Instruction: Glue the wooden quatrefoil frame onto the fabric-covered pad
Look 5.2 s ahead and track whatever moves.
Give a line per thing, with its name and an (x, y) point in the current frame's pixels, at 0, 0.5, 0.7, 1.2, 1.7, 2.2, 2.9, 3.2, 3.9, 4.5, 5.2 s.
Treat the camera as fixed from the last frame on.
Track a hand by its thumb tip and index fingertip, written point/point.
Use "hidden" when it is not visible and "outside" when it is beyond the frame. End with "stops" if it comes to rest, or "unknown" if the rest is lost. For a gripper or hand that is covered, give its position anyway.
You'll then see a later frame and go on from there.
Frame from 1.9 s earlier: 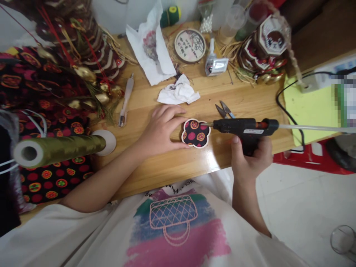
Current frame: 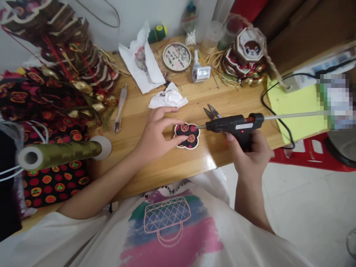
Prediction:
black hot glue gun: (238, 125) (239, 123) (243, 123) (259, 120) (255, 118) (250, 118) (239, 119) (238, 118) (236, 117) (233, 116) (238, 120)
left hand: (185, 135)/(184, 125) (193, 126)/(191, 127) (190, 125)/(189, 126) (187, 122)/(188, 124) (183, 117)/(186, 119) (183, 114)/(181, 116) (177, 115)/(178, 116) (178, 116)/(177, 119) (180, 117)/(180, 122) (181, 118)/(181, 122) (181, 125)/(178, 124)
right hand: (228, 136)/(239, 136) (228, 134)/(237, 134) (233, 132)/(241, 132) (246, 127)/(254, 129) (243, 126)/(249, 127) (238, 127)/(245, 127) (227, 127)/(235, 126) (227, 127)/(234, 125) (227, 129)/(233, 131) (229, 122)/(234, 127) (230, 127)/(234, 128)

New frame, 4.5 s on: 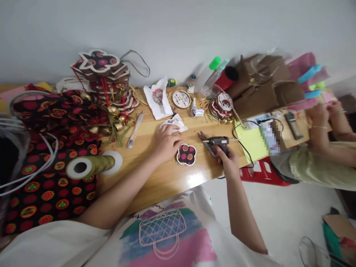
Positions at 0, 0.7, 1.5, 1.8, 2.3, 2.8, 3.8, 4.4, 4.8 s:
black hot glue gun: (219, 142) (221, 145) (217, 147) (209, 134) stops
blue thread snips: (207, 145) (207, 145) (207, 145) (207, 145) (207, 145) (209, 155) (235, 153) stops
left hand: (183, 140)/(182, 144) (182, 145)/(179, 145) (180, 150)/(179, 151) (180, 150)/(180, 152) (179, 150)/(179, 151) (179, 148)/(178, 149) stops
right hand: (216, 146)/(218, 149) (218, 149)/(219, 150) (214, 152)/(214, 152) (206, 140)/(209, 141) (211, 141)/(212, 138) (213, 163)/(213, 154) (204, 163)/(200, 160) (186, 154)/(182, 153) (188, 156)/(184, 156)

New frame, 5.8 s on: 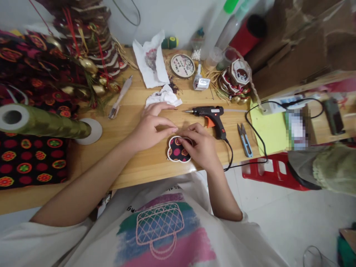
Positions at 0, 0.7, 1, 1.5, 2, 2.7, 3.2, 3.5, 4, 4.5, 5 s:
left hand: (175, 128)/(176, 129) (175, 128)/(174, 130) (175, 128)/(174, 131) (175, 128)/(175, 130) (175, 130)/(174, 130) (174, 129)/(174, 130) (178, 123)/(177, 127) (180, 124)/(178, 129) (180, 129)/(181, 133) stops
right hand: (180, 138)/(176, 135) (178, 136)/(175, 136) (179, 134)/(176, 134) (181, 131)/(180, 134) (184, 135)/(178, 132) (180, 135)/(177, 135) (180, 135)/(175, 136) (180, 132)/(178, 135) (182, 131)/(181, 134) (183, 130)/(182, 133) (189, 127)/(186, 133)

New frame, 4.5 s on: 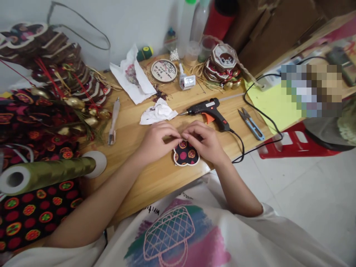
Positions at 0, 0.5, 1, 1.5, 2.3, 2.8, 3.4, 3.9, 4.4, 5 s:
quatrefoil fabric pad with wooden frame: (186, 152) (186, 152) (186, 152) (186, 152) (191, 150) (192, 148) (192, 148) (192, 148) (190, 149) (188, 150)
left hand: (182, 138)/(180, 140) (181, 136)/(182, 140) (179, 136)/(180, 141) (176, 133)/(176, 140) (179, 135)/(177, 143) (178, 136)/(174, 145) (173, 124)/(170, 131) (173, 123)/(167, 124) (165, 121)/(168, 125) (119, 119)/(131, 123)
right hand: (183, 134)/(183, 138) (189, 131)/(187, 137) (187, 133)/(186, 140) (180, 148)/(182, 137) (181, 165)/(194, 133) (181, 162)/(195, 131) (181, 161)/(196, 131) (181, 161)/(195, 132) (180, 162)/(193, 132) (189, 159)/(192, 136)

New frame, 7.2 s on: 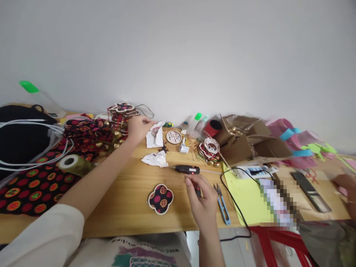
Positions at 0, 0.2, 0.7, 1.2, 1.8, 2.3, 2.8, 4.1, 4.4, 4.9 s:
black hot glue gun: (190, 171) (190, 171) (190, 171) (190, 171) (191, 172) (193, 190) (186, 195) (181, 193) stops
left hand: (155, 122)/(153, 125) (156, 121)/(154, 127) (157, 128)/(155, 123) (126, 168)/(130, 158) (153, 239)/(161, 222) (145, 239)/(161, 228) (146, 234)/(159, 223) (147, 236)/(160, 225) stops
right hand: (190, 181)/(184, 180) (198, 185)/(193, 185) (203, 190)/(200, 190) (184, 186)/(196, 182) (185, 179)/(195, 178) (185, 198)/(201, 192) (181, 205)/(192, 198) (183, 206)/(187, 193) stops

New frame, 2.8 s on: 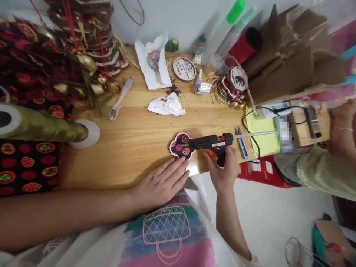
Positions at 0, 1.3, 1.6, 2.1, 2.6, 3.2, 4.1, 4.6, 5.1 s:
right hand: (207, 153)/(219, 145) (208, 153)/(214, 141) (209, 152)/(216, 141) (208, 152)/(217, 140) (202, 151)/(216, 140) (199, 151)/(215, 140) (201, 148)/(214, 142) stops

